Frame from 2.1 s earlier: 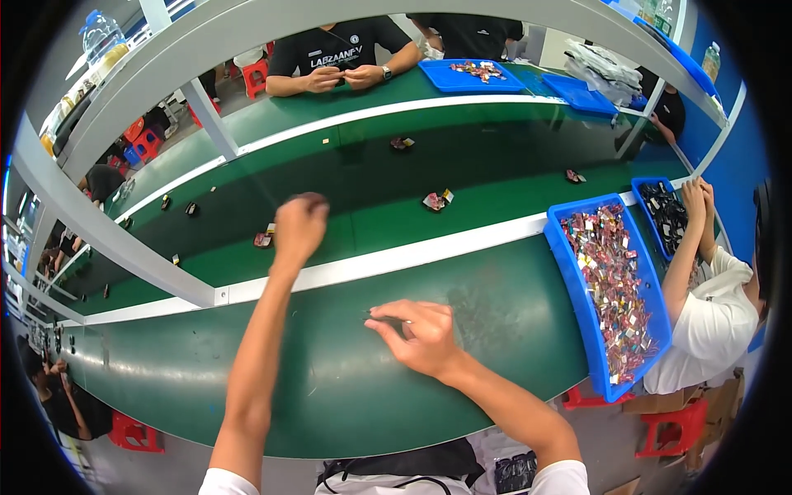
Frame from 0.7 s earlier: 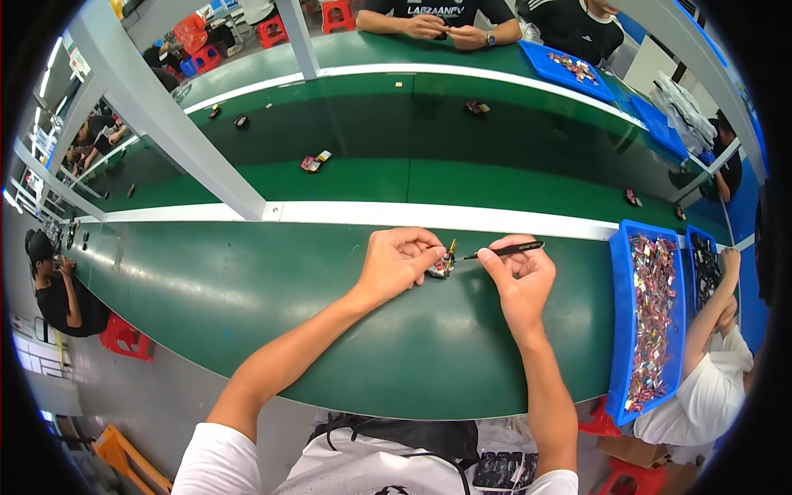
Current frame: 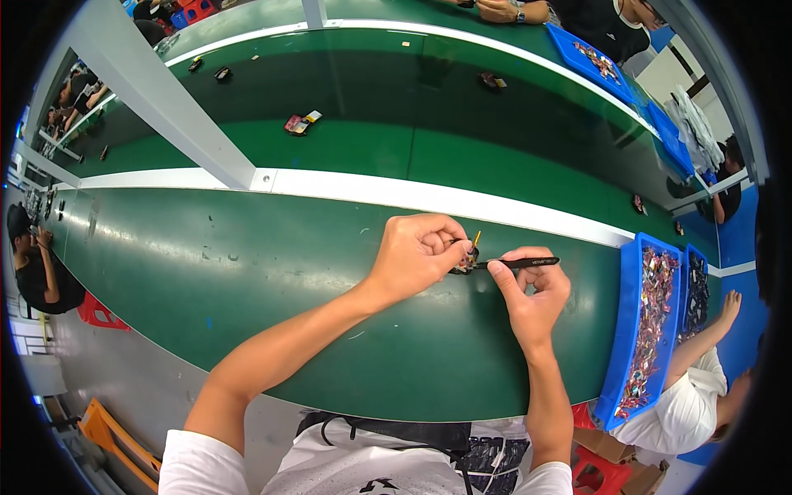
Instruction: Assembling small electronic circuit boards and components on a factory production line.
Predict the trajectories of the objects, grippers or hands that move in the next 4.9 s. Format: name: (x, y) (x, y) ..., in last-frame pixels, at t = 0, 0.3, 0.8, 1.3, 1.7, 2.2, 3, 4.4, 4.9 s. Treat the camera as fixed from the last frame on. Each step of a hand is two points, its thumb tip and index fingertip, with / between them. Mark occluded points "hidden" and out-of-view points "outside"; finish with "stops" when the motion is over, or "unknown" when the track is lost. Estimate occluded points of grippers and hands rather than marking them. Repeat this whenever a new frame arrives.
black casing with circuit board and battery: (465, 257) (468, 257) (476, 251) (477, 249) (477, 247) (480, 249) (479, 251) (474, 252) (472, 254)
left hand: (465, 246)/(462, 244) (465, 247)/(463, 243) (466, 244)/(472, 233) (464, 242)/(470, 229) (461, 246)/(470, 228) (461, 242)/(469, 229) (462, 237)/(475, 230) (462, 239)/(476, 237) (461, 240)/(475, 237)
right hand: (495, 262)/(509, 258) (499, 258)/(511, 254) (514, 253)/(520, 248) (503, 262)/(515, 252) (511, 255)/(518, 248) (498, 262)/(512, 258) (494, 263)/(507, 260) (493, 265)/(508, 262) (486, 268)/(498, 266)

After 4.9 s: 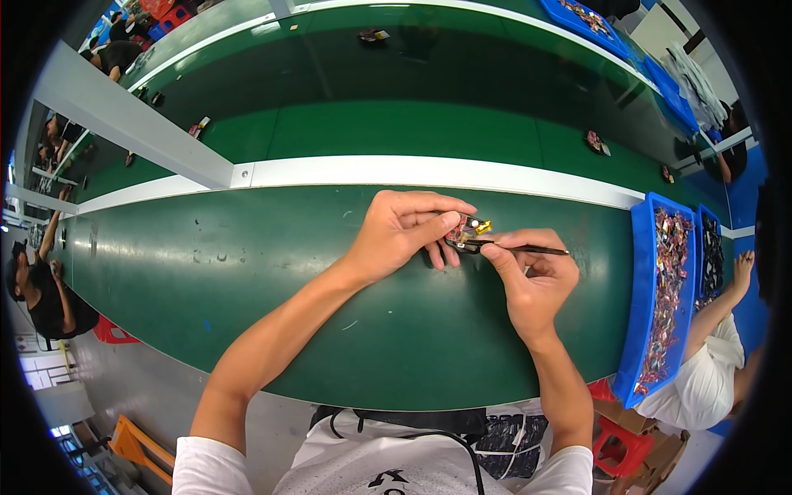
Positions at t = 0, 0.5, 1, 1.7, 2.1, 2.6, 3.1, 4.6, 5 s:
black tweezers: (520, 249) (520, 247) (519, 246) (513, 257) (511, 262) (501, 271) (491, 253) (492, 227) (494, 224)
black casing with circuit board and battery: (467, 233) (468, 233) (467, 232) (466, 232) (466, 235) (465, 236) (451, 219) (304, 108) (304, 108)
black casing with circuit board and battery: (596, 144) (596, 144) (596, 144) (596, 144) (596, 144) (596, 144) (596, 144) (508, 114) (487, 177)
left hand: (456, 216)/(472, 212) (457, 221)/(473, 212) (457, 220)/(470, 214) (455, 218)/(468, 212) (458, 221)/(471, 215) (459, 231)/(466, 220) (440, 210)/(445, 198) (486, 104)/(473, 106) (423, 156)/(417, 157)
right hand: (487, 246)/(501, 242) (487, 245)/(499, 239) (488, 243)/(501, 240) (484, 251)/(497, 248) (482, 254)/(492, 254) (473, 259)/(481, 263) (470, 249)/(480, 250) (473, 224)/(487, 218) (475, 224)/(488, 218)

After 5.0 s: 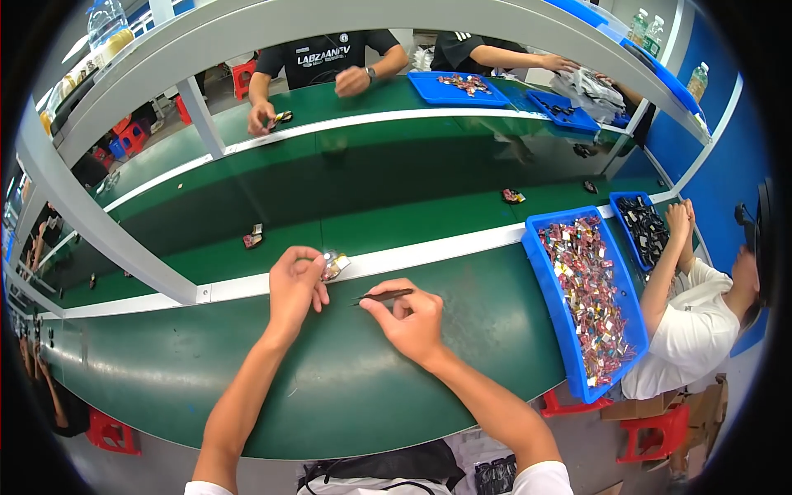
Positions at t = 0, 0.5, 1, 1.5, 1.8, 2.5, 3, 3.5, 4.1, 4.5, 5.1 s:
black tweezers: (384, 296) (414, 289) (402, 296) (402, 295) (405, 294) (409, 299) (407, 308) (407, 308) (406, 306) (404, 311) (402, 312)
black casing with circuit board and battery: (330, 265) (324, 291) (330, 295) (330, 296) (331, 296) (334, 300) stops
left hand: (325, 261)/(324, 262) (348, 290)/(347, 287) (354, 294)/(354, 288) (358, 298)/(358, 289) (361, 302)/(360, 289) (358, 299)/(365, 293) (357, 297)/(365, 291) (357, 297)/(365, 291) (357, 294)/(364, 290) (359, 297)/(366, 292) (367, 305)/(368, 296)
right hand: (370, 300)/(377, 293) (394, 293)/(403, 286) (385, 302)/(394, 294) (385, 302)/(392, 293) (389, 299)/(396, 291) (387, 306)/(395, 299) (382, 311)/(390, 309) (383, 310)/(391, 308) (383, 310)/(391, 305) (381, 313)/(387, 309) (379, 315)/(385, 311)

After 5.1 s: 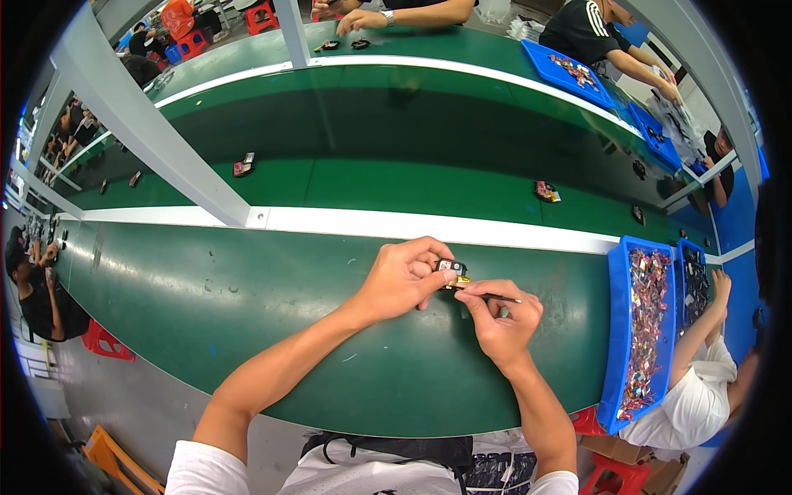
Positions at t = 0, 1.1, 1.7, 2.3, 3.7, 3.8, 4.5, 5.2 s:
black tweezers: (489, 295) (466, 278) (464, 278) (468, 270) (468, 271) (469, 271) (484, 267) (480, 270)
black casing with circuit board and battery: (453, 273) (543, 289) (543, 266) (537, 268) hidden hidden (453, 168) (444, 175)
black casing with circuit board and battery: (547, 191) (547, 191) (547, 191) (547, 191) (547, 191) (547, 191) (547, 191) (480, 186)
left hand: (449, 274)/(451, 264) (408, 241)/(408, 234) (409, 233)/(408, 223) (410, 238)/(410, 228) unknown
right hand: (462, 290)/(471, 288) (449, 280)/(462, 276) (449, 278)/(460, 271) (454, 274)/(464, 269) (454, 274)/(465, 269) (455, 275)/(466, 269) (469, 269)/(478, 266) (467, 270)/(477, 264)

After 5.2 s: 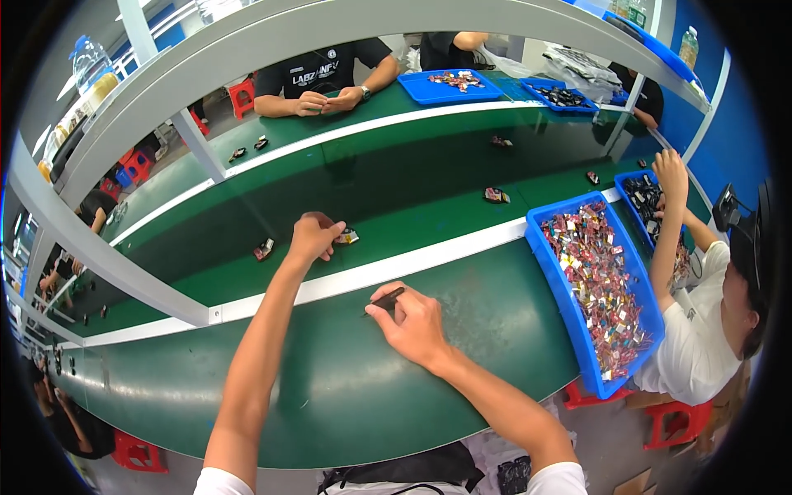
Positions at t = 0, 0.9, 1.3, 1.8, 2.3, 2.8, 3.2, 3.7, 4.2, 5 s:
black tweezers: (385, 301) (402, 279) (407, 281) (408, 281) (420, 273) (410, 276) (423, 288) stops
black casing with circuit board and battery: (344, 235) (356, 297) (364, 300) (362, 296) (363, 298) (365, 298) (376, 297) (377, 297) stops
left hand: (341, 225)/(334, 231) (345, 291)/(346, 289) (353, 292)/(356, 292) (348, 289)/(352, 290) (351, 291)/(356, 285) (350, 292)/(356, 285) (366, 295)/(371, 283) (370, 294)/(376, 286) stops
right hand: (373, 305)/(380, 297) (387, 285)/(396, 277) (389, 287)/(397, 279) (390, 286)/(399, 280) (402, 275)/(409, 269) (395, 281)/(401, 272) (403, 293)/(410, 288) stops

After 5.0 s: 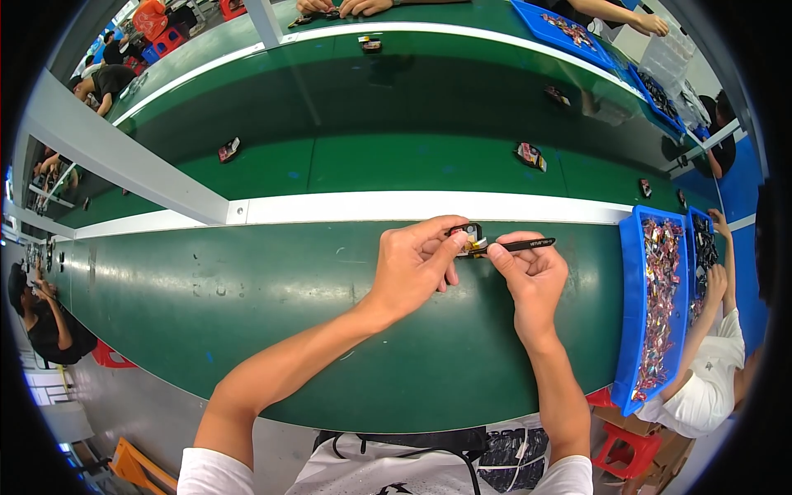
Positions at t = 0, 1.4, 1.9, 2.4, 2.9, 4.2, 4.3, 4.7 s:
black tweezers: (516, 245) (534, 251) (542, 258) (551, 258) (559, 257) (574, 263) (590, 256) (583, 262)
black casing with circuit board and battery: (468, 240) (485, 248) (496, 245) (508, 244) (516, 241) (530, 238) (510, 204) (363, 118)
left hand: (461, 236)/(466, 225) (479, 240)/(485, 232) (487, 237)/(494, 227) (501, 235)/(506, 228) (506, 231)/(512, 225) (528, 234)/(530, 224) (508, 201)/(508, 189) (363, 112)/(349, 107)
right hand: (494, 247)/(501, 240) (509, 253)/(517, 246) (517, 257)/(527, 253) (525, 256)/(537, 252) (536, 255)/(545, 249) (557, 263)/(568, 257) (570, 256)/(581, 251) (569, 262)/(576, 263)

